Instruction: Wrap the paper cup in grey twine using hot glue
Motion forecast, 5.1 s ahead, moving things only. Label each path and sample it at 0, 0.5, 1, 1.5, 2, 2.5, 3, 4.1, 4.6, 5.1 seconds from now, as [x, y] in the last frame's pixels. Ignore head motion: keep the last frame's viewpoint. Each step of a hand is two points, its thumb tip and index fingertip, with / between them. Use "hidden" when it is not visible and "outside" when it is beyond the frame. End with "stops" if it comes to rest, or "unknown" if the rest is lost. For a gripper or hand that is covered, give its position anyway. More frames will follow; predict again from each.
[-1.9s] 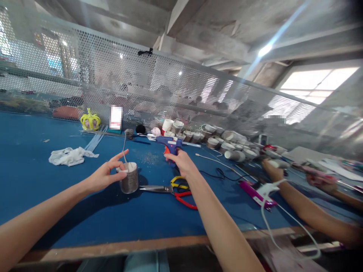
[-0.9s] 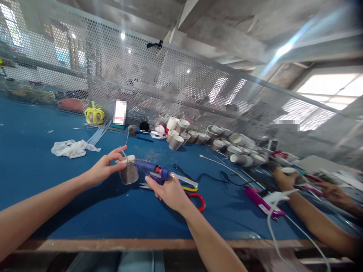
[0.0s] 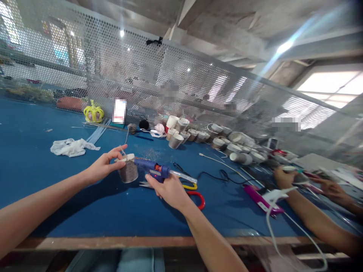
blue hot glue gun: [153, 168] [155, 167] [155, 168] [158, 167] [158, 167] [156, 169] [156, 168] [158, 166] [157, 166] [160, 164]

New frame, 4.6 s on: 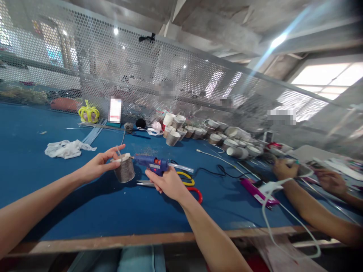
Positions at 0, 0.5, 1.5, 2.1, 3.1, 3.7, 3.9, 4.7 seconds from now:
twine-wrapped paper cup: [124, 168] [124, 169] [126, 169] [126, 171] [125, 170] [126, 171] [126, 171] [126, 177]
blue hot glue gun: [153, 164] [156, 162] [159, 153] [165, 157] stops
grey twine strand: [123, 138] [123, 138] [121, 138] [121, 139] [130, 146] [130, 145] [130, 145] [133, 144]
left hand: [122, 162]/[118, 166] [121, 163]/[118, 166] [123, 166]/[119, 170] [124, 168]/[119, 172] [122, 164]/[119, 168] [121, 169]/[120, 171] [123, 174]/[123, 170] [122, 170]/[119, 173]
right hand: [147, 171]/[153, 182] [148, 169]/[153, 179] [160, 152]/[164, 157] [126, 151]/[125, 158] [137, 154]/[141, 161] [134, 155]/[137, 161] [134, 155]/[136, 161] [136, 157]/[135, 161]

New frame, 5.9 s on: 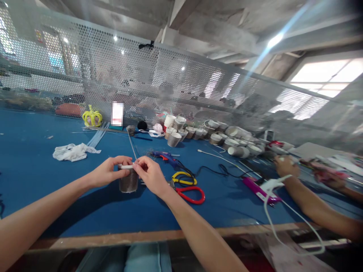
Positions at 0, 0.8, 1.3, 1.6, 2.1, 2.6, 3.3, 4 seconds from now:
twine-wrapped paper cup: [128, 179] [127, 178] [131, 174] [130, 173] [129, 166] stops
blue hot glue gun: [167, 157] [167, 157] [163, 155] [162, 155] [159, 151] [150, 162] stops
grey twine strand: [133, 149] [129, 149] [127, 146] [126, 145] [126, 142] stops
left hand: [130, 171]/[129, 173] [130, 169]/[126, 172] [129, 167]/[125, 170] [127, 168]/[123, 169] [126, 161]/[124, 163] stops
right hand: [134, 165]/[139, 169] [138, 159]/[138, 161] [168, 158]/[170, 160] [167, 160]/[167, 160] [155, 161]/[155, 160] [147, 170]/[148, 175] [146, 171]/[147, 172] [147, 171]/[147, 172]

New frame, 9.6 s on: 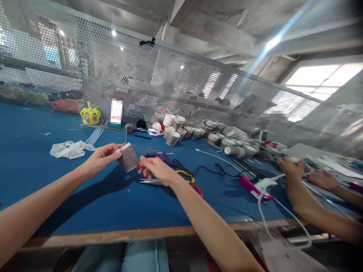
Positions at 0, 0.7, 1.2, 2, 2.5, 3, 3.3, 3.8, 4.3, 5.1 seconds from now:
twine-wrapped paper cup: [128, 158] [125, 153] [126, 154] [137, 183] [134, 175] [134, 176] [134, 177] [133, 180] [132, 179] [128, 178]
grey twine strand: [126, 137] [127, 133] [126, 135] [136, 145] [142, 143] [142, 143] [141, 144] [141, 144] [140, 144] [136, 145]
left hand: [122, 153]/[119, 157] [117, 147]/[112, 150] [119, 149]/[116, 153] [133, 177]/[128, 180] [130, 167]/[126, 171] [129, 168]/[127, 171] [128, 168]/[126, 172] [126, 169]/[125, 173] [125, 169]/[125, 171] [131, 172]/[131, 172]
right hand: [141, 156]/[139, 169] [138, 164]/[142, 167] [139, 180]/[134, 179] [134, 161]/[133, 163] [145, 159]/[145, 160] [144, 159]/[143, 159] [144, 160]/[147, 162] [143, 162]/[146, 164] [142, 164]/[146, 165] [137, 167]/[140, 169]

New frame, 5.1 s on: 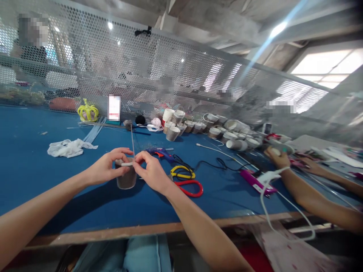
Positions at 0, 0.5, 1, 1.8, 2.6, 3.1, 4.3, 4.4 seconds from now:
twine-wrapped paper cup: [126, 175] [125, 175] [128, 165] [127, 162] stops
blue hot glue gun: [164, 154] [164, 154] [164, 154] [157, 144] [146, 160] stops
left hand: [129, 168]/[128, 168] [128, 168]/[125, 171] [126, 159]/[122, 163] [125, 157]/[121, 161] stops
right hand: [135, 163]/[137, 165] [133, 165]/[135, 167] [170, 142]/[168, 144] [152, 153]/[152, 154] [145, 167]/[146, 170] [146, 166]/[146, 168] [147, 165]/[147, 170] [146, 167]/[147, 171]

